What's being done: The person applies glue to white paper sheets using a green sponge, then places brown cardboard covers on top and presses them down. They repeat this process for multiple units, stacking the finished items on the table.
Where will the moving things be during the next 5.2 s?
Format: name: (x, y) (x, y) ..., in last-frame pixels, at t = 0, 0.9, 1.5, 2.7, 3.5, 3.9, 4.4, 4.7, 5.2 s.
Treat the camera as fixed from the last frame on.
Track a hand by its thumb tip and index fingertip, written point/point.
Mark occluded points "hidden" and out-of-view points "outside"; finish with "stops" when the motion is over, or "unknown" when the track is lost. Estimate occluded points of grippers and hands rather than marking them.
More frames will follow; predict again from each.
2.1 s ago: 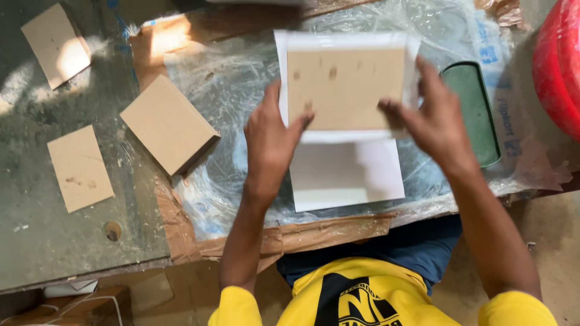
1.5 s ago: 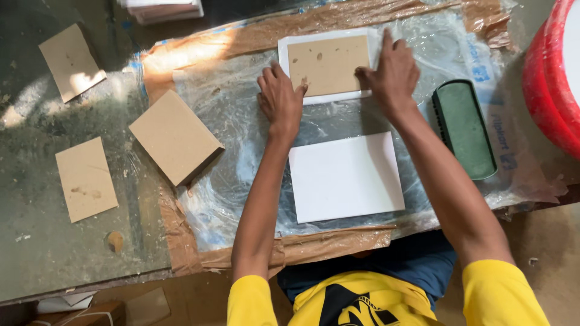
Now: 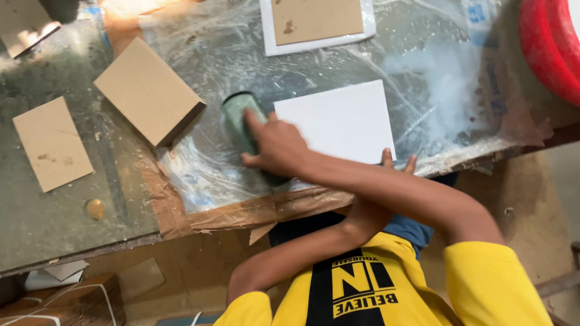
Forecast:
green glue brush: (252, 134) (468, 71) stops
stained brown cardboard cover: hidden (162, 87) (243, 61) (339, 123) (339, 123) (339, 127) (341, 126) stops
left hand: (409, 183)/(422, 165) (211, 97)/(188, 106) (226, 127)/(218, 103) (300, 172)/(323, 143) (303, 129)/(294, 106) (303, 126)/(281, 104) (295, 121)/(284, 114) (292, 117)/(285, 114) (316, 148)/(296, 115)
right hand: (245, 159)/(249, 106) (403, 135)/(409, 110) (401, 138)/(392, 119) (381, 143)/(378, 120) (362, 125)/(365, 107) (343, 144)/(340, 118) (343, 144)/(341, 117) (342, 143)/(342, 117) (337, 199)/(327, 181)

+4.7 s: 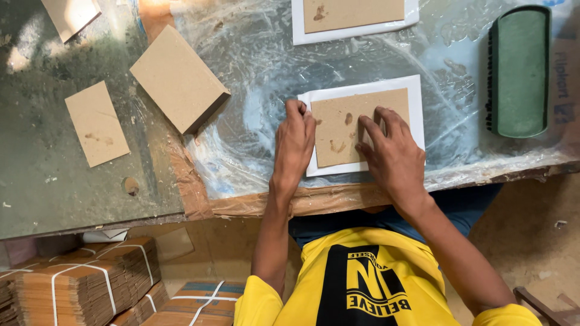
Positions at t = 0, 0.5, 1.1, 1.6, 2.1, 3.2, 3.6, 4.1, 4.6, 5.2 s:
green glue brush: (521, 72) (521, 72) (521, 72) (521, 72) (521, 72) (521, 72) (527, 57) (354, 99) (422, 104) (506, 70)
white paper sheet: (362, 128) (365, 127) (366, 123) (365, 124) (365, 123) outside outside stops
stained brown cardboard cover: (361, 128) (365, 128) (366, 123) (364, 125) (364, 124) outside outside stops
left hand: (309, 113)/(302, 108) (332, 148)/(314, 111) (328, 143)/(309, 100) (328, 144)/(308, 102) (327, 142)/(311, 102) outside (310, 86)/(284, 35) (317, 155)/(311, 110) (429, 179)/(438, 156) (223, 115)/(211, 104)
right hand: (360, 146)/(362, 117) (348, 204)/(340, 183) (364, 191)/(347, 179) (394, 188)/(385, 165) (354, 192)/(348, 167) outside (464, 62)/(518, 11) (341, 147)/(346, 99) (396, 137)/(425, 90) (467, 105)/(497, 74)

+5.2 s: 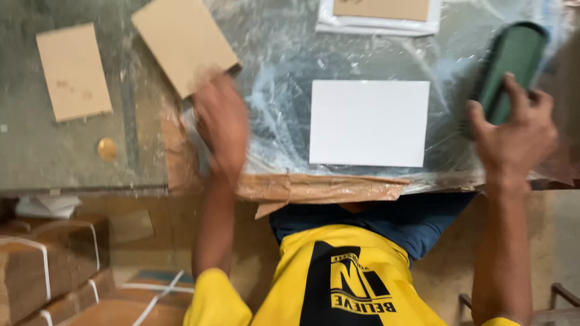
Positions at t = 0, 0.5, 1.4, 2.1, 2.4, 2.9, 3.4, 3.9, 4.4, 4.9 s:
green glue brush: (509, 80) (522, 80) stops
stained brown cardboard cover: hidden (189, 26) (373, 114) (370, 115) (331, 88) (332, 107) (171, 48) stops
plain brown cardboard cover: hidden hidden hidden hidden hidden (351, 132) (350, 123) (372, 117) stops
left hand: (234, 96)/(223, 83) (204, 55)/(194, 49) (337, 154)/(350, 139) (335, 158)/(346, 146) (271, 126)/(290, 108) (271, 134)/(278, 121) (280, 146)/(263, 125) (329, 140)/(323, 125) stops
right hand: (470, 110)/(499, 84) (420, 143)/(425, 126) (419, 142)/(419, 116) (429, 140)/(423, 120) (447, 131)/(451, 108) (408, 133)/(399, 127) (400, 152)/(407, 140) (417, 144)/(415, 122) (420, 141)/(415, 121) (421, 151)/(413, 121)

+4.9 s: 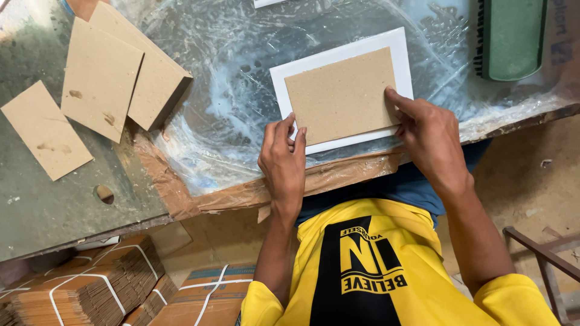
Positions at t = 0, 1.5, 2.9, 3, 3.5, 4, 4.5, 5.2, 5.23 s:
green glue brush: (515, 20) (515, 20) (515, 20) (515, 20) outside (512, 14) (513, 20) outside outside
white paper sheet: (342, 93) (346, 86) (345, 32) outside outside stops
plain brown cardboard cover: (342, 96) (345, 88) (343, 35) outside outside stops
left hand: (303, 130)/(292, 114) (292, 85)/(271, 70) (301, 75)/(258, 22) (292, 2)/outside (300, 93)/(279, 53) (303, 125)/(289, 80) (305, 124)/(293, 80) (303, 118)/(293, 85) (302, 118)/(293, 88)
right hand: (404, 119)/(389, 86) (342, 112)/(340, 78) (399, 60)/outside outside (484, 20)/outside (465, 48)/(521, 11) (465, 61)/(516, 29) (538, 48)/outside (533, 44)/outside

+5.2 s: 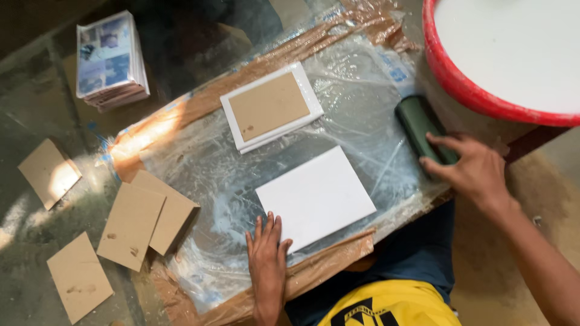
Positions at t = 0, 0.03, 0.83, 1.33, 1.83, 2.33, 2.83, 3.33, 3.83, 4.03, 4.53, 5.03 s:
green glue brush: (426, 136) (426, 135) (383, 157) (237, 214) (315, 170) (402, 121) stops
stained brown cardboard cover: (131, 225) (131, 225) (131, 225) (131, 225) (119, 231) (303, 225) (310, 207) (311, 203) (314, 206) (316, 206) (315, 207) (310, 202)
left hand: (289, 238)/(278, 216) (288, 239)/(278, 218) (368, 230)/(366, 205) (373, 237)/(367, 210) (125, 278)/(105, 254) (270, 262)/(273, 246) (286, 250)/(292, 226) (285, 254)/(296, 225) (284, 211)/(264, 200) (286, 207)/(258, 193) (283, 208)/(256, 195) (280, 203)/(252, 191)
right hand: (420, 164)/(427, 136) (416, 162)/(424, 135) (375, 177)/(376, 147) (251, 237)/(241, 194) unknown

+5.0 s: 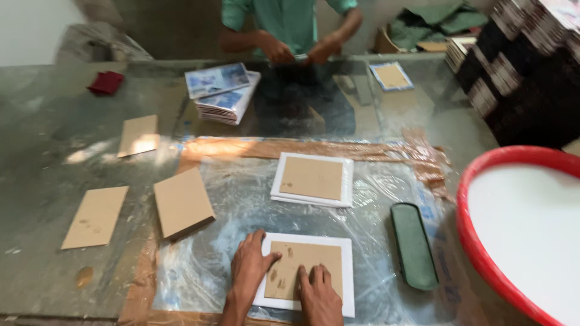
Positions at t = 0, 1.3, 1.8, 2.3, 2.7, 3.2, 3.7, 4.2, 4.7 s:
green glue brush: (414, 245) (414, 245) (414, 245) (414, 245) (414, 245) (414, 245) (414, 245) (430, 243) (437, 280)
stained brown cardboard cover: (304, 271) (299, 283) (297, 277) (301, 267) (308, 262) (319, 174) (323, 170) (342, 178) (342, 178)
white paper sheet: (305, 273) (302, 279) (302, 276) (304, 268) (312, 267) (322, 177) (324, 172) (342, 180) (342, 180)
left hand: (280, 254)/(265, 231) (263, 246)/(258, 244) (265, 249)/(261, 247) (279, 268)/(268, 243) (288, 289)/(270, 252) (294, 193)/(282, 160) (296, 174)/(278, 147) (290, 300)/(301, 249) (276, 303)/(286, 262)
right hand: (302, 289)/(302, 265) (299, 300)/(303, 280) (299, 290)/(303, 274) (302, 280)/(307, 267) (323, 301)/(323, 291) outside outside (412, 269)/(441, 240) (405, 291)/(437, 276)

